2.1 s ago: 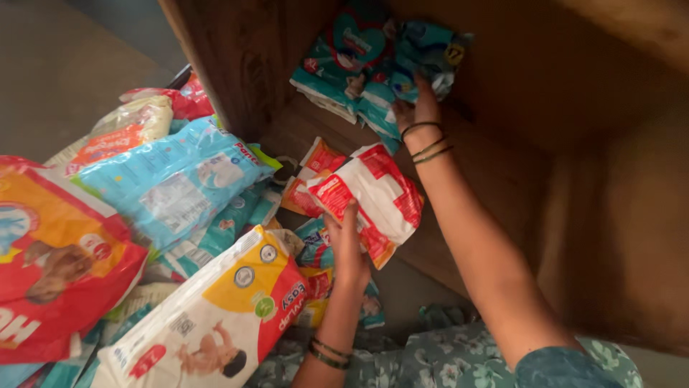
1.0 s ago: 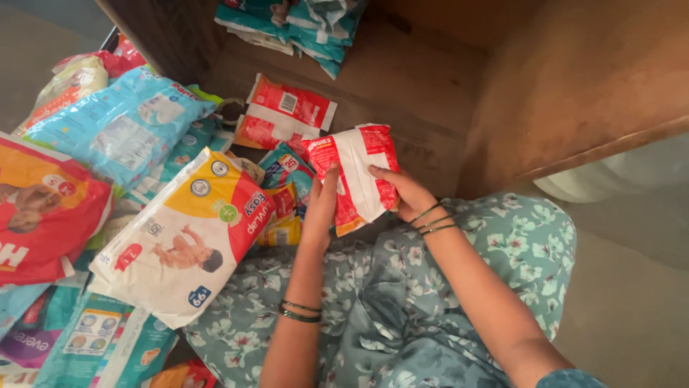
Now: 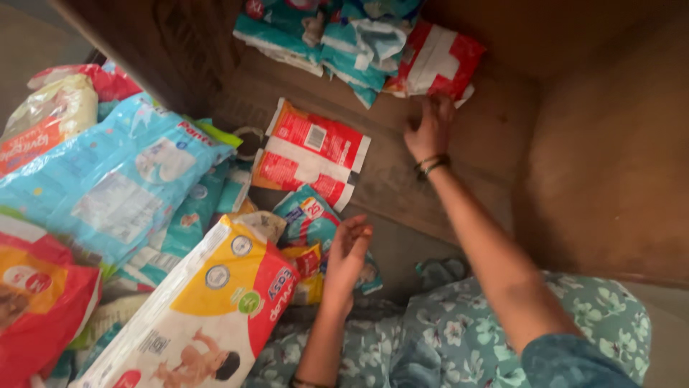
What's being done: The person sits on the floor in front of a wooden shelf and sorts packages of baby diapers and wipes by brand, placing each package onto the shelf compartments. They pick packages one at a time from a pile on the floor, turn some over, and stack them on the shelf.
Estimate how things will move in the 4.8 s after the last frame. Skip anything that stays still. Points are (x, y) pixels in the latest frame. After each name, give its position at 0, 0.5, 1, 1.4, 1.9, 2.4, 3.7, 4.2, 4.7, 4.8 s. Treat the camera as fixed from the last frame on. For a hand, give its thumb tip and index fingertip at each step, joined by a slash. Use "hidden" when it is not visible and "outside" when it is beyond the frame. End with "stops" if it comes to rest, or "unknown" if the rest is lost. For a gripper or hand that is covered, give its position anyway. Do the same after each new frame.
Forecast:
small red Huggies pack with barcode: (310, 154) (299, 154) (418, 140) (439, 46) (437, 64) stops
small teal Pampers M pack: (318, 228) (318, 228) (318, 228) (318, 228) (318, 228) (311, 244) (446, 244) (453, 158) outside outside
white, yellow and red LuvLap pack: (199, 318) (199, 318) (199, 318) (199, 318) (189, 321) (206, 277) (280, 268) stops
left hand: (366, 234)/(363, 220) (341, 209)/(313, 199) (347, 205)/(319, 188) (355, 196)/(330, 177) (326, 238)/(299, 214) (263, 262)/(198, 230) (413, 242)/(384, 208) (376, 251)/(375, 236) (380, 252)/(372, 233) (384, 259)/(377, 240)
right hand: (406, 114)/(419, 87) (307, 156)/(321, 105) (430, 120)/(427, 113) (428, 51)/(447, 36) (306, 227)/(284, 199) (300, 239)/(301, 181) (449, 197)/(459, 154) (468, 143)/(460, 134) outside outside

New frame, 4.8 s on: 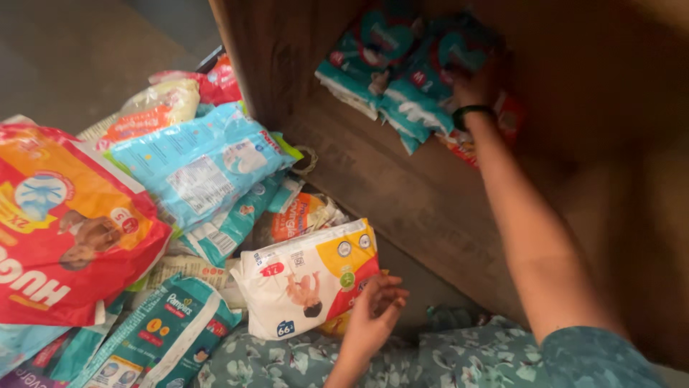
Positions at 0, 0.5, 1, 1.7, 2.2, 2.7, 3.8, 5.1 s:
large red and orange Huggies pack: (70, 221) (70, 221) (55, 196) (176, 232) (294, 254) (190, 259) (164, 273) (164, 273)
light blue Little Angel pack: (205, 164) (205, 164) (227, 159) (336, 241) (503, 328) outside outside hidden
light blue Little Angel pack: outside outside outside (47, 314) (202, 330) outside hidden hidden
left hand: (399, 302)/(395, 282) (393, 282)/(386, 261) (220, 126)/(173, 102) (257, 218)/(210, 175) (330, 294)/(284, 234) (204, 301)/(152, 257) (258, 327)/(230, 290) (390, 329)/(374, 284)
right hand: (443, 57)/(486, 28) (430, 66)/(439, 48) (269, 162)/(272, 164) (358, 199)/(365, 175) (444, 257)/(491, 222) (461, 266)/(547, 249) (368, 296)/(359, 273) outside/(458, 317)

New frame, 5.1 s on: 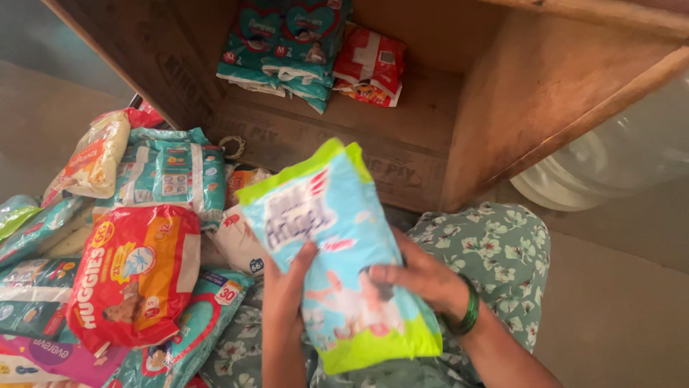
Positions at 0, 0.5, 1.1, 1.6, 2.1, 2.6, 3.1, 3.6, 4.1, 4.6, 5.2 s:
white, yellow and red LuvLap pack: (239, 239) (239, 239) (239, 239) (270, 219) (279, 234) (341, 161) (432, 71) (424, 100) stops
large red and orange Huggies pack: (135, 272) (135, 272) (135, 272) (135, 272) (135, 272) (135, 272) (135, 272) (135, 272) (135, 272) (140, 259) (158, 258)
light blue Little Angel pack: (336, 253) (432, 84) (422, 96) (404, 121) stops
yellow and red Huggies pack: (298, 250) (298, 250) (298, 250) (298, 250) (298, 250) (298, 250) (298, 250) (293, 236) (285, 232) (318, 184) (321, 203)
left hand: (313, 248)/(303, 224) (403, 108)/(400, 109) (369, 151)/(364, 135) (255, 231)/(232, 222) (264, 224)/(227, 218) (285, 180)/(236, 164) (274, 222)/(234, 203) (275, 234)/(250, 214) (287, 230)/(250, 203) (176, 248)/(79, 231) (174, 264)/(89, 244)
right hand: (376, 275)/(364, 222) (455, 92)/(460, 101) (395, 154)/(404, 128) (311, 188)/(318, 168) (318, 210)/(315, 206) (387, 162)/(380, 157) (450, 76)/(434, 65) (328, 173)/(330, 163) (302, 230)/(300, 216) (366, 176)/(358, 169) (251, 244)/(256, 230)

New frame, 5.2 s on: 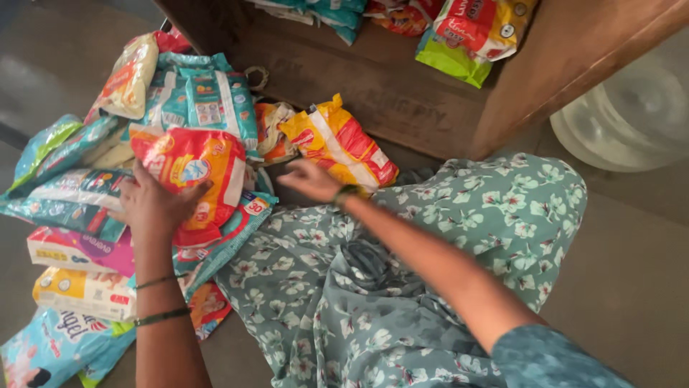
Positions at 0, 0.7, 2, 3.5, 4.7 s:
large red and orange Huggies pack: (192, 181) (268, 109) outside outside outside
yellow and red Huggies pack: (342, 145) (342, 145) (342, 145) (417, 10) outside
teal Pampers packs bundle: (202, 99) (202, 99) (202, 99) (202, 99) (232, 105)
left hand: (207, 190)/(132, 162) (252, 146)/(222, 126) (459, 6)/outside (331, 151)/(332, 146) (262, 109)/(245, 117)
right hand: (280, 179)/(285, 167) (297, 141)/(307, 114) (461, 56)/(504, 24) (442, 6)/outside (288, 105)/(287, 83)

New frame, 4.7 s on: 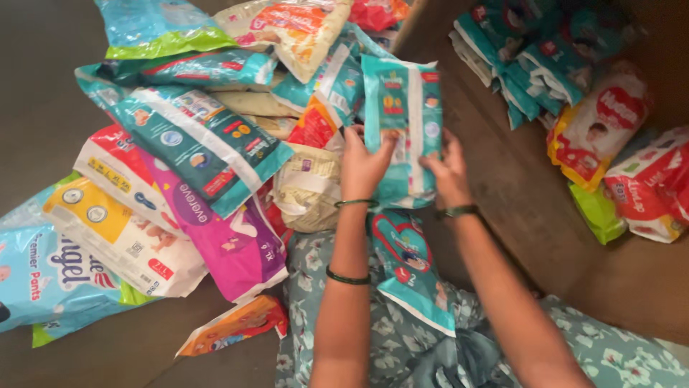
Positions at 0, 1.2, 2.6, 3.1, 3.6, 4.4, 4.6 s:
teal Pampers packs bundle: (402, 131) (403, 154) (544, 248) (462, 265) (511, 220) (505, 29) (506, 28)
left hand: (392, 134)/(365, 126) (364, 142)/(393, 136) (462, 211)/(457, 163) (417, 238)/(403, 208) (450, 187)/(431, 147) (451, 115)/(444, 100) (434, 130)/(423, 114)
right hand: (423, 148)/(429, 125) (412, 229)/(422, 224) (519, 250)/(501, 211) (506, 259)/(458, 243) (501, 228)/(481, 206) outside unknown

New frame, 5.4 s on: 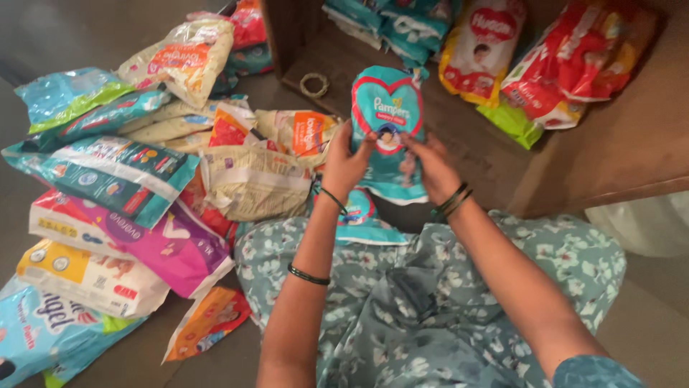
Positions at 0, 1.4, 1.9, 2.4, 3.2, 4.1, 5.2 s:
light blue Little Angel pack: (70, 97) (70, 97) (70, 97) (70, 97) (73, 101) (159, 149) (223, 85)
small teal Pampers pack with heart: (388, 131) outside outside hidden hidden (503, 33) (503, 33)
cream and orange Lovingle pack: (181, 59) (181, 59) (181, 59) (181, 59) (203, 74) (286, 133) (408, 144)
left hand: (374, 136)/(364, 119) (376, 146)/(371, 135) (368, 135)/(368, 124) (307, 118)/(282, 110) (154, 95)/(101, 72) (222, 203)/(199, 185) (282, 165)/(194, 137)
right hand: (409, 132)/(408, 128) outside outside (365, 22)/outside (241, 94)/(244, 65) (341, 136)/(337, 107) (452, 165)/(446, 123)

